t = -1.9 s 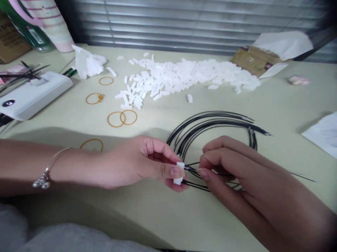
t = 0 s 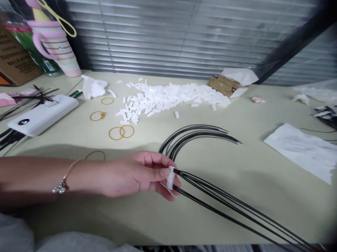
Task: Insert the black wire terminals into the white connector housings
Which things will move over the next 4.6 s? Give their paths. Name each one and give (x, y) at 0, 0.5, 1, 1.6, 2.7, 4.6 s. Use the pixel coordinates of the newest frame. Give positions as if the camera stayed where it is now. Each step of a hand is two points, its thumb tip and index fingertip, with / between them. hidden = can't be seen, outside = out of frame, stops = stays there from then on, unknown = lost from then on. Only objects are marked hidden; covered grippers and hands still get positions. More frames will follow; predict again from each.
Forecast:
white connector housing with black wires: (171, 178) (172, 212) (171, 208) (171, 210) (171, 210) (168, 173)
small bunch of black wires: hidden hidden hidden hidden (206, 153) (200, 182)
left hand: (176, 173)/(174, 170) (186, 213)/(178, 208) (178, 206)/(173, 208) (178, 211)/(176, 212) (177, 209)/(174, 209) (171, 169)/(171, 168)

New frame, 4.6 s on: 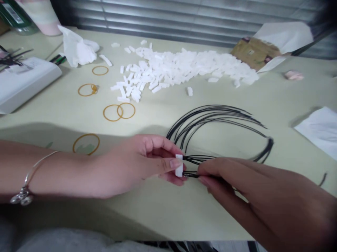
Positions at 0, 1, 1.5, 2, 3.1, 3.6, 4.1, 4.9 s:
small bunch of black wires: (224, 178) (221, 173) (222, 177) (200, 174) (196, 179) (192, 174) (193, 176) (206, 163)
right hand: (205, 196)/(190, 192) (198, 170)/(211, 191) (201, 174)/(208, 191) (228, 190)/(208, 195) (234, 198)/(190, 202) (226, 198)/(200, 202) (210, 191)/(195, 192) (202, 173)/(192, 170)

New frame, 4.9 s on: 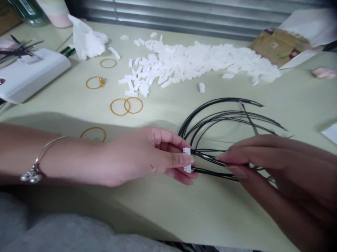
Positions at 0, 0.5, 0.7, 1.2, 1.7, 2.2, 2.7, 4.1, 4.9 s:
small bunch of black wires: (221, 164) (227, 174) (227, 174) (227, 175) (228, 178) (228, 182) (216, 174) (225, 180) (225, 174)
left hand: (195, 160)/(193, 154) (194, 163)/(196, 153) (191, 160)/(195, 152) (193, 163)/(194, 155) (194, 162)/(199, 158) (197, 166)/(197, 160) (197, 162)/(195, 158) (194, 163)/(192, 161) (189, 159)/(193, 157)
right hand: (216, 174)/(204, 170) (214, 174)/(208, 174) (214, 172)/(209, 172) (214, 178)/(197, 179) (220, 177)/(205, 178) (221, 182)/(211, 194) (236, 179)/(218, 181) (205, 172)/(204, 181) (215, 170)/(210, 176)

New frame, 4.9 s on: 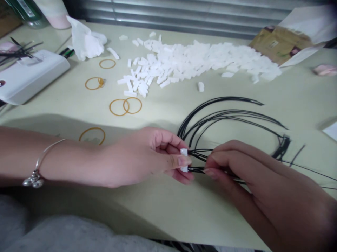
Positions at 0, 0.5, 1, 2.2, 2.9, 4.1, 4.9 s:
white connector housing with black wires: (184, 160) (185, 160) (183, 158) (198, 186) hidden hidden hidden
white connector housing: (201, 87) (201, 87) (201, 87) (201, 87) (201, 87) (210, 71) hidden
small bunch of black wires: (224, 174) (223, 175) (218, 171) (269, 215) hidden hidden hidden
left hand: (188, 159)/(192, 157) (190, 159)/(193, 159) (191, 155)/(195, 154) (219, 191)/(215, 188) (210, 174)/(191, 192) (207, 203)/(194, 200) (205, 159)/(209, 150)
right hand: (214, 170)/(209, 176) (207, 173)/(206, 178) (219, 177)/(209, 177) (283, 202)/(251, 182) unknown

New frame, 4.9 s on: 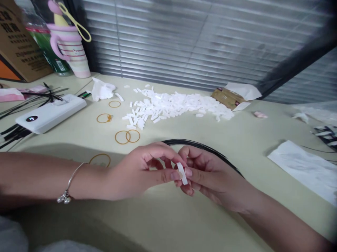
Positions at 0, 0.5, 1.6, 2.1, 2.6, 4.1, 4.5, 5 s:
white connector housing: (182, 174) (183, 235) (182, 236) (181, 198) (175, 173) (172, 167) stops
small bunch of black wires: hidden (175, 144) (168, 146) (193, 146) (213, 171) (208, 177) (206, 176) (203, 175)
left hand: (181, 175)/(184, 170) (179, 249)/(181, 247) (177, 244)/(183, 245) (182, 204)/(177, 198) (178, 171)/(176, 173) (177, 164)/(171, 166) stops
right hand: (181, 171)/(184, 172) (168, 146)/(165, 147) (165, 148)/(163, 151) (184, 148)/(180, 149) (188, 163)/(194, 179) (187, 172)/(191, 186) (186, 173)/(190, 187) (185, 170)/(191, 187)

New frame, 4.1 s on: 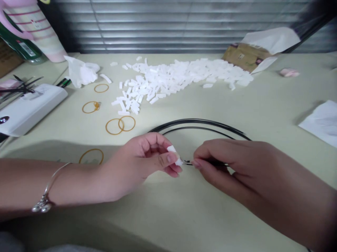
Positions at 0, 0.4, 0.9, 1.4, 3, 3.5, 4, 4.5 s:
white connector housing: (175, 156) (174, 157) (174, 156) (174, 160) (180, 171) (185, 205) (182, 200) (182, 201)
small bunch of black wires: (224, 165) (221, 164) (218, 163) (216, 165) (230, 185) (242, 197) (239, 190) (216, 189)
small bunch of black wires: hidden hidden hidden hidden hidden (199, 126) (199, 126) (171, 130)
left hand: (181, 153)/(173, 155) (181, 155)/(171, 157) (180, 155)/(170, 157) (180, 158)/(170, 158) (190, 174)/(179, 168) (199, 202)/(182, 193) (192, 207)/(180, 199) (189, 204)/(177, 199)
right hand: (195, 160)/(201, 176) (193, 162)/(200, 177) (192, 158)/(202, 178) (189, 162)/(206, 181) (197, 177)/(207, 196) unknown

